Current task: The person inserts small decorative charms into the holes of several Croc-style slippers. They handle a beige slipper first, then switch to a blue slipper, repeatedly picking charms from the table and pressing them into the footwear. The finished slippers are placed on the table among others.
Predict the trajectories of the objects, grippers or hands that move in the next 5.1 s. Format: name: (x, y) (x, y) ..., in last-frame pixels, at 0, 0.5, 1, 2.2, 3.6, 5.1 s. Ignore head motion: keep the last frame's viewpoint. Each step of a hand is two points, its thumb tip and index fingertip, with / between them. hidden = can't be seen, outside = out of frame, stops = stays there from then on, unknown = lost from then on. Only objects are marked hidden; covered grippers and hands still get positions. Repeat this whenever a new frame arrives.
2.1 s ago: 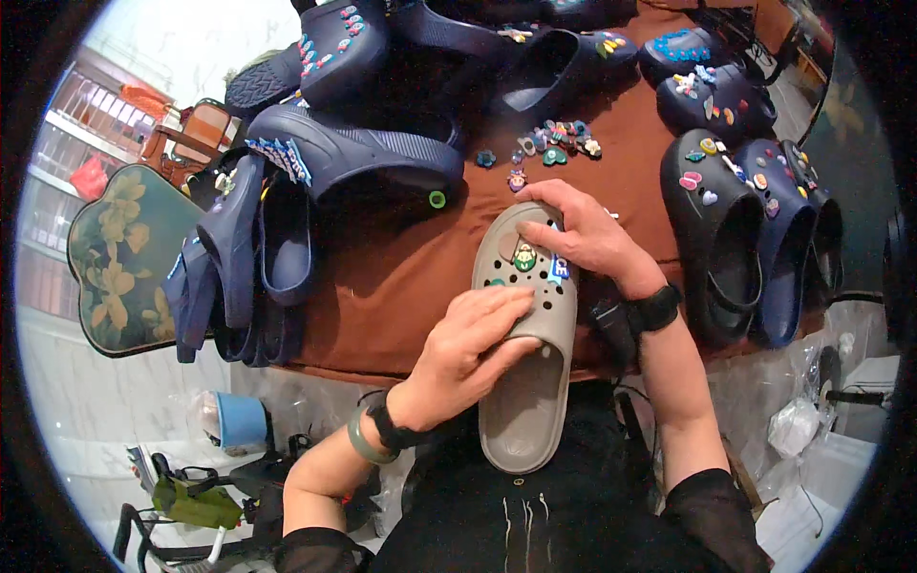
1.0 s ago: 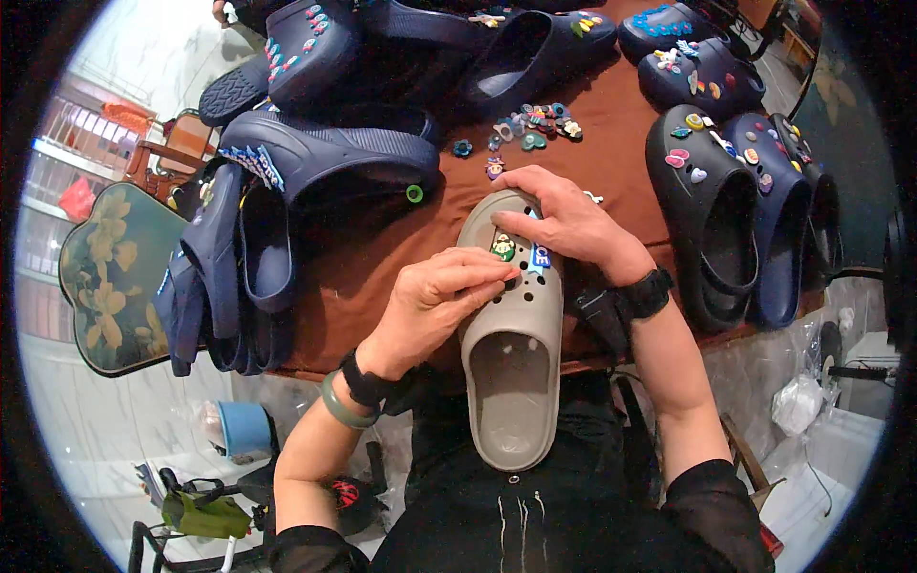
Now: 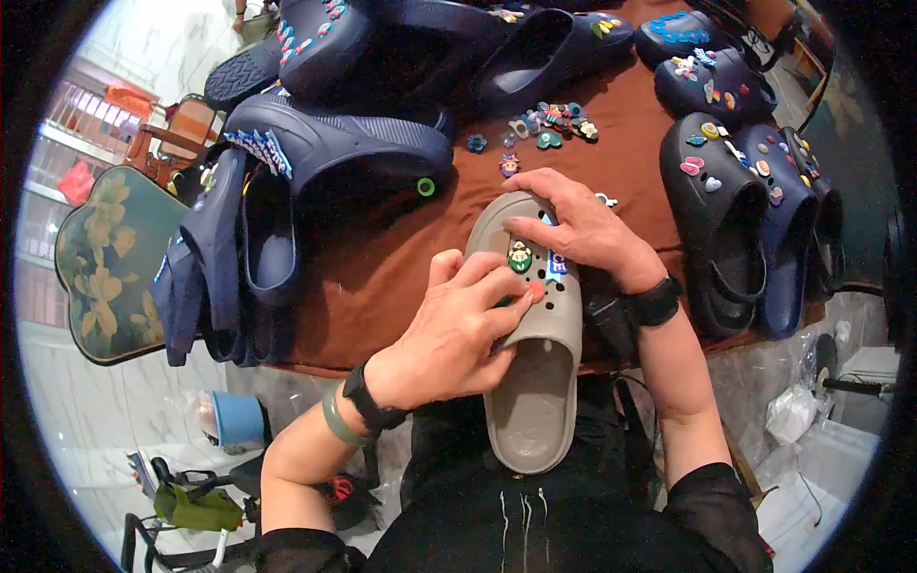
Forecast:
beige slipper: (527, 334) (542, 326) (555, 321) (558, 327) (533, 324) (551, 324)
orange round charm: (536, 291) (522, 293) hidden hidden (521, 303) (521, 303)
green round charm: (426, 186) (426, 186) (426, 186) (426, 186) (424, 193) (562, 291)
left hand: (506, 354)/(544, 296) (517, 339)/(538, 296) (497, 293)/(506, 266) (515, 380)/(453, 281) (431, 200)/(427, 187) (542, 360)/(484, 274)
right hand: (512, 225)/(510, 186) (552, 283)/(544, 228) (565, 281)/(552, 254) (571, 292)/(550, 277) (564, 192)/(571, 198) (578, 301)/(568, 282)

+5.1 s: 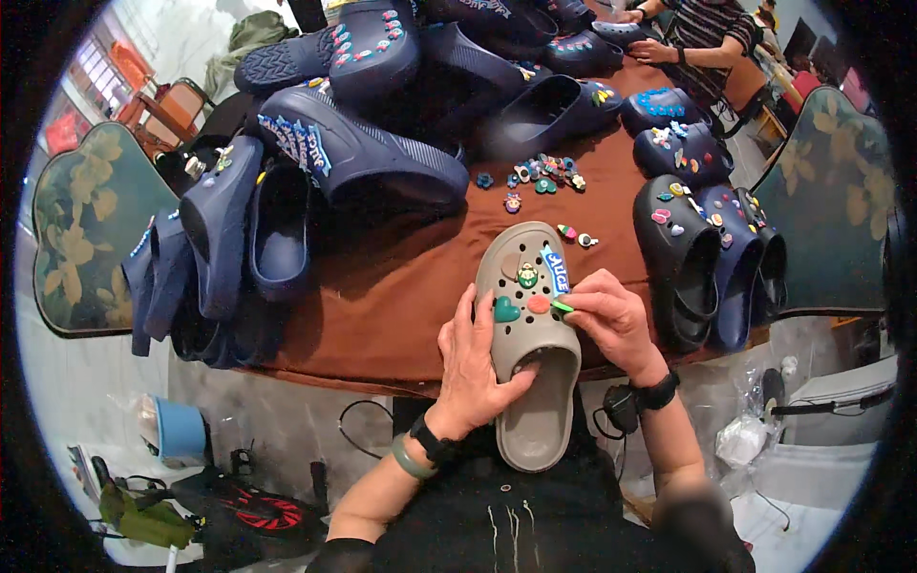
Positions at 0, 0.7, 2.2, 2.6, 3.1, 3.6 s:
green round charm: (562, 305) (549, 331) (558, 328) (552, 340) (558, 314) (564, 318)
left hand: (532, 371)/(489, 291) (528, 372)/(493, 297) (535, 351)/(558, 325) (534, 355)/(550, 338) (557, 341)/(556, 314) (541, 337)/(555, 311)
right hand: (568, 317)/(562, 300) (562, 362)/(562, 332) (573, 357)/(573, 327) (572, 359)/(564, 343) (564, 337)/(567, 315) (566, 316)/(566, 312)

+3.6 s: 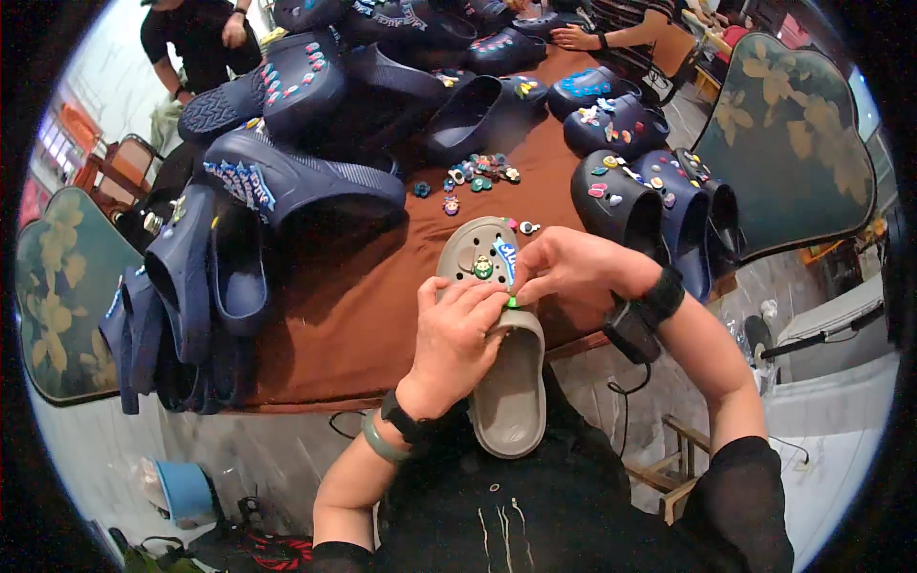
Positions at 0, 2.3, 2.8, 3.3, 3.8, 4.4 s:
beige slipper: (497, 335) (488, 328) (524, 330) (747, 179) (730, 190) (727, 173)
green round charm: (512, 302) (562, 305) (562, 305) hidden hidden hidden
right hand: (519, 303)/(520, 299) (513, 368)/(525, 316) (574, 350)/(571, 317) (774, 189)/(774, 184) (751, 207)/(752, 212) (759, 197)/(765, 208)

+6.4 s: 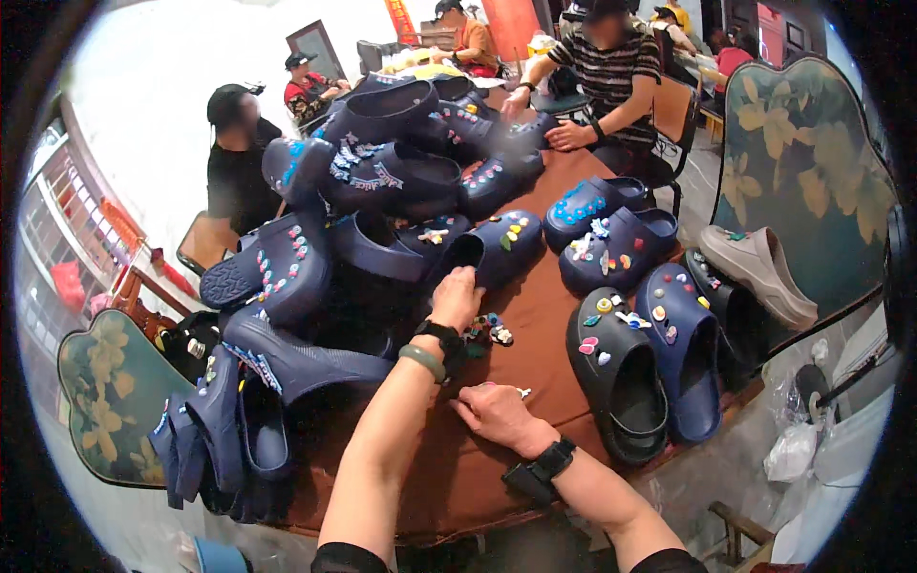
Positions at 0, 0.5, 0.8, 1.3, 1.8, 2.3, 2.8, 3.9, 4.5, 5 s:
navy blue slipper: (484, 261) (463, 290) (427, 457) (457, 478) (475, 480) (474, 483) (479, 483) (472, 482) stops
left hand: (483, 291)/(470, 279) (456, 350)/(434, 339) (442, 508)/(424, 504) (439, 489)/(393, 436) (468, 505)/(429, 449) (474, 508)/(434, 450) (472, 506)/(433, 450) (439, 466)/(432, 454) (447, 421)/(433, 408) (418, 391)/(416, 397)
right hand: (454, 403)/(469, 404) (477, 380)/(484, 373) (500, 348)/(498, 350) (471, 387)/(462, 372) (461, 396)/(467, 392) (466, 388)/(496, 393) (453, 409)/(453, 399) (447, 404)/(447, 389) (454, 376)/(450, 382) (451, 376)/(451, 382)

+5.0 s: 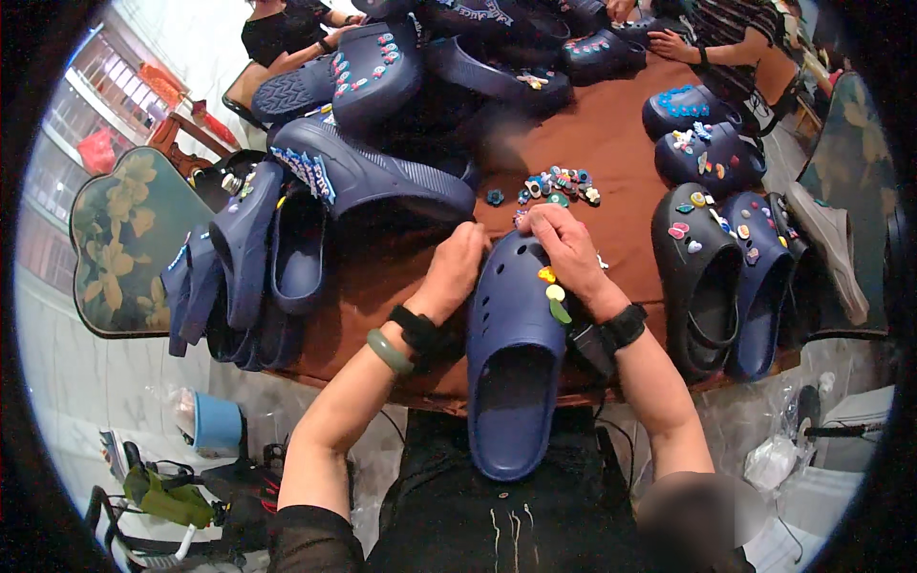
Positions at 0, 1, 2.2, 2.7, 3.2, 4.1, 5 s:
pale yellow round charm: (555, 292) hidden hidden (536, 292) hidden hidden hidden
left hand: (488, 231)/(480, 240) (517, 253)/(517, 237) (569, 325)/(538, 297) (549, 344)/(548, 298) (506, 364)/(470, 278) unknown
right hand: (530, 221)/(526, 230) (523, 254)/(544, 270) (548, 215)/(545, 243) (538, 226)/(541, 254) (509, 289)/(520, 281) (517, 309)/(567, 301) (565, 213)/(567, 226)

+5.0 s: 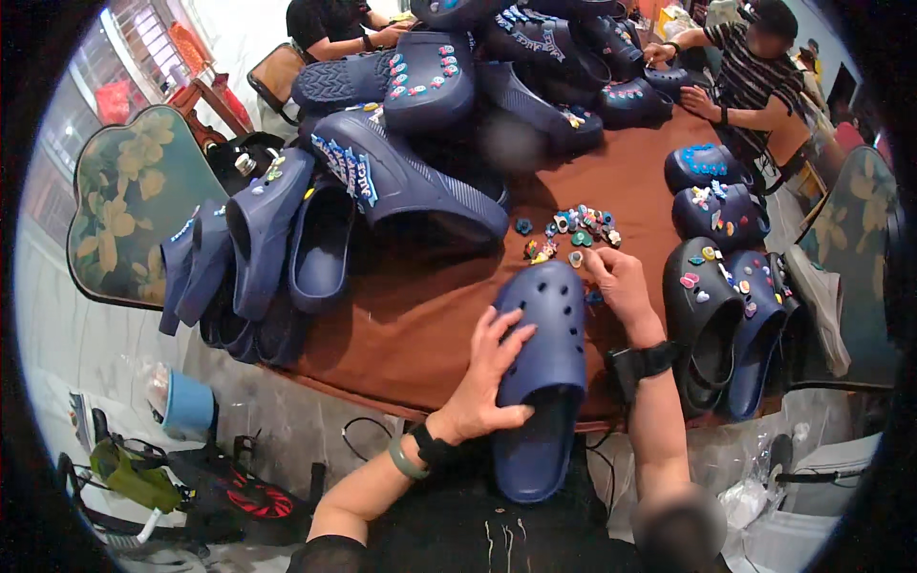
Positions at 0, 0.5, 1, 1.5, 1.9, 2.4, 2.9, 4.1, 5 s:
navy blue slipper: (540, 378) (563, 368) (564, 366) (564, 366) (564, 366) (564, 366) (564, 366) (571, 375) (549, 377)
red and white charm: (612, 300) (612, 300) (612, 300) (612, 300) (612, 300) (622, 276) (632, 250) (546, 373) (528, 360)
left hand: (534, 417)/(533, 329) (554, 356)/(560, 310) (583, 223)/(594, 217) (604, 234)/(610, 233) (585, 219)/(579, 216) (604, 310)/(606, 293) (626, 266)/(614, 262) (542, 369)/(544, 366) (518, 397)/(530, 360)
right hand: (586, 250)/(585, 263) (597, 241)/(592, 249) (647, 225)/(629, 231) (642, 225)/(623, 233) (644, 225)/(627, 234) (650, 223)/(631, 229) (645, 223)/(628, 228) (568, 288)/(562, 276) (564, 280)/(563, 270)

